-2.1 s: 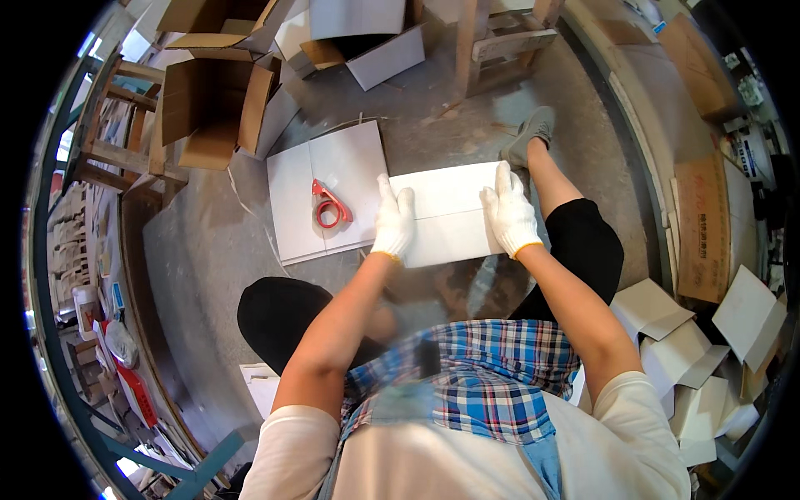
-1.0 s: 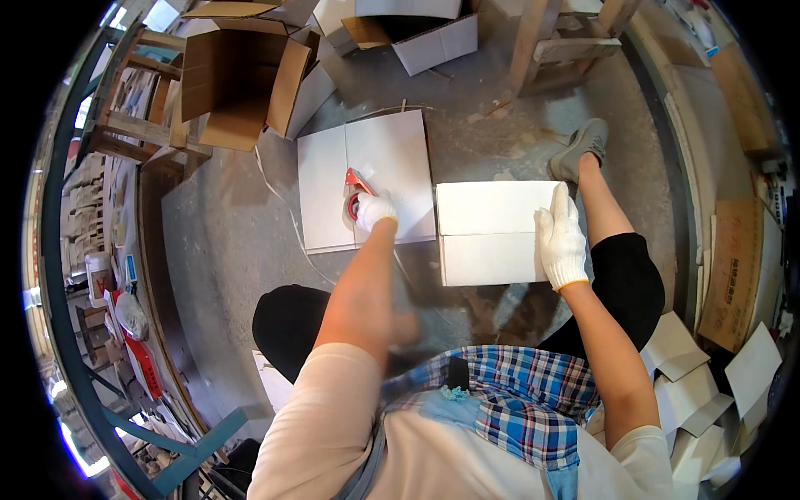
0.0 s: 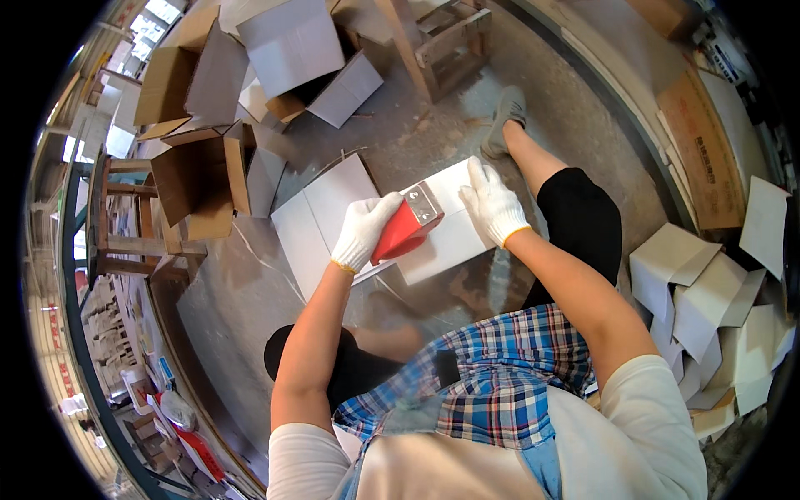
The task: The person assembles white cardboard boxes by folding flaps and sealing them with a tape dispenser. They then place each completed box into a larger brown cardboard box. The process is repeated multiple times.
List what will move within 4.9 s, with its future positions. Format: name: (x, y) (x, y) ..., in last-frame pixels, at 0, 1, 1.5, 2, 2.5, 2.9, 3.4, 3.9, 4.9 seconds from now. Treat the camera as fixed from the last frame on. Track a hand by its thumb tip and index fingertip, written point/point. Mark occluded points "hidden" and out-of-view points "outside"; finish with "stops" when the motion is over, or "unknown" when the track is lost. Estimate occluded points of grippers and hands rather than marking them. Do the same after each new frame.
white cardboard box: (444, 225) (458, 216) (458, 216) (458, 216) (458, 216) (458, 216) (461, 225) (406, 232) (373, 250)
red tape dispenser: (406, 224) (403, 233) (400, 234) (419, 228) (430, 226) (441, 223) (440, 219) (389, 241) (370, 265)
left hand: (394, 193)/(396, 214) (390, 214)/(392, 225) (388, 213)/(391, 224) (415, 210)/(403, 225) (437, 213)/(407, 225) (449, 210)/(422, 220) (449, 206)/(421, 219) (411, 225)/(378, 232) (385, 250)/(366, 250)
right hand: (464, 192)/(475, 160) (437, 219)/(424, 224) (437, 207)/(428, 218) (458, 202)/(461, 202) (511, 175)/(516, 177) (489, 196)/(493, 198) (492, 173)/(498, 176) (470, 173)/(487, 181) (472, 172)/(487, 178)

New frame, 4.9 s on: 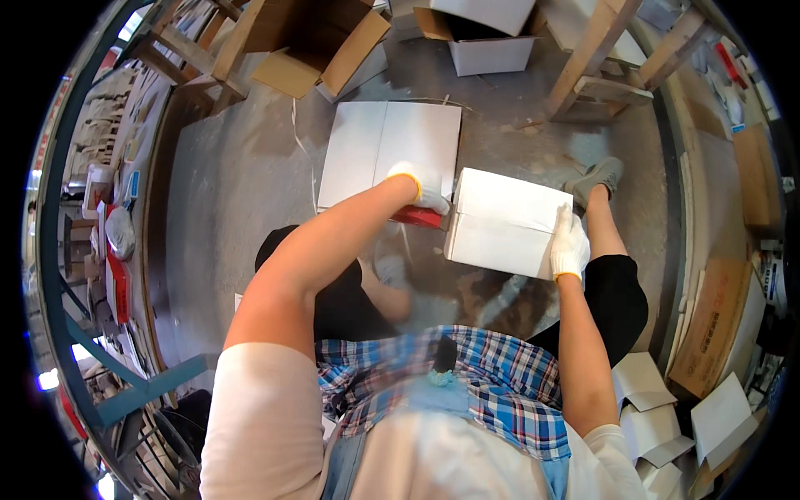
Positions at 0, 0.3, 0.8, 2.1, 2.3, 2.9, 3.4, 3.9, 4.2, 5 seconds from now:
white cardboard box: (508, 222) (503, 221) (495, 218) (521, 229) (533, 227) (536, 214) (533, 200) (523, 200) (508, 206) (502, 195)
red tape dispenser: (419, 214) (392, 222) (408, 160) stops
left hand: (445, 211)/(422, 198) (405, 205)/(399, 205) (436, 158)/(419, 154) (447, 167)/(453, 186) (435, 154)/(457, 176) (438, 154)/(457, 175) (472, 167)/(466, 170) (439, 164)/(439, 174) (443, 176)/(430, 195) (471, 165)/(444, 162)
right hand: (565, 205)/(564, 216) (565, 204)/(566, 213) (570, 208)/(568, 215) (580, 199)/(573, 206) (600, 191)/(583, 191) (601, 210)/(585, 205) (565, 211)/(564, 204) (591, 219)/(574, 219) (567, 228)/(554, 247) (510, 279)/(509, 284)

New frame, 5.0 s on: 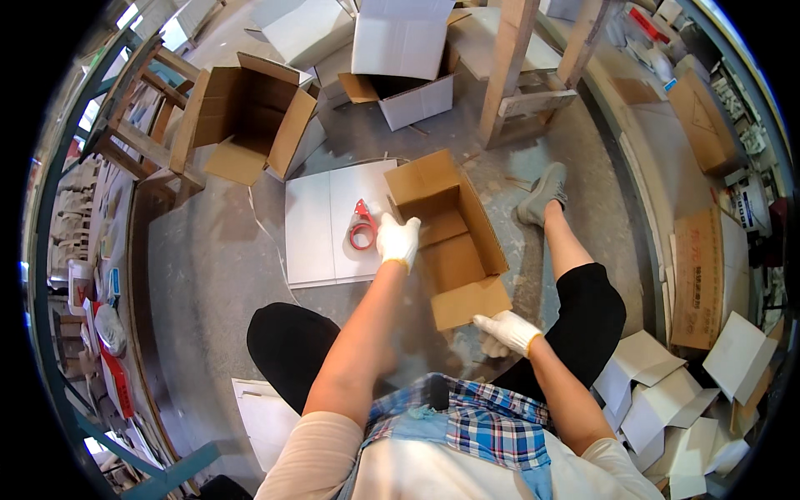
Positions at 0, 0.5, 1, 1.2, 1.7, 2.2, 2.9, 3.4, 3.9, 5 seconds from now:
white cardboard box: (450, 237) (453, 241) (455, 239) (455, 238) (455, 243) (455, 235) (148, 9) (197, 32) (244, 59) (244, 59)
left hand: (421, 215)/(397, 219) (421, 230)/(412, 233) (405, 237)/(406, 234) (396, 237)/(402, 236) (404, 240)/(402, 258) (396, 223)/(394, 244) (254, 173)/(238, 169) (296, 171)/(279, 158) (256, 174)/(246, 171) (352, 229)/(337, 227)
right hand: (482, 310)/(484, 314) (478, 230)/(489, 225) (506, 226)/(493, 232) (513, 227)/(499, 236) (510, 235)/(510, 257) (518, 233)/(510, 246) outside (354, 31)/(356, 34) (403, 212)/(410, 212) (388, 237)/(388, 234)

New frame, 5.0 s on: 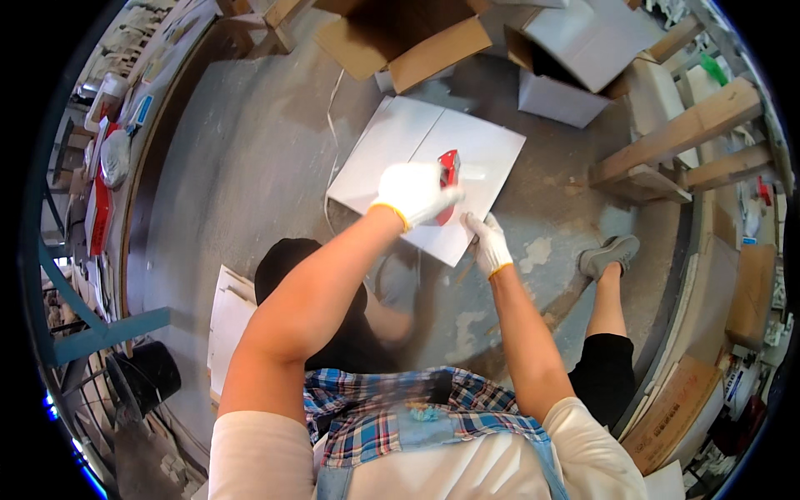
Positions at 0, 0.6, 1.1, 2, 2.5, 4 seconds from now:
red tape dispenser: (445, 182) (418, 176) (390, 197) stops
white cardboard box: (428, 172) (523, 226) (560, 218) (511, 275) (498, 285) (564, 251)
left hand: (458, 196)/(436, 179) (418, 195)/(415, 190) (526, 115)/(504, 142) (530, 267)/(513, 240) (523, 278)/(503, 243) (516, 222)/(533, 178)
right hand: (471, 215)/(469, 210) (562, 272)/(563, 266) (569, 320)/(581, 310) (542, 313)/(549, 284) (495, 298)/(514, 265) (597, 293)/(612, 283)

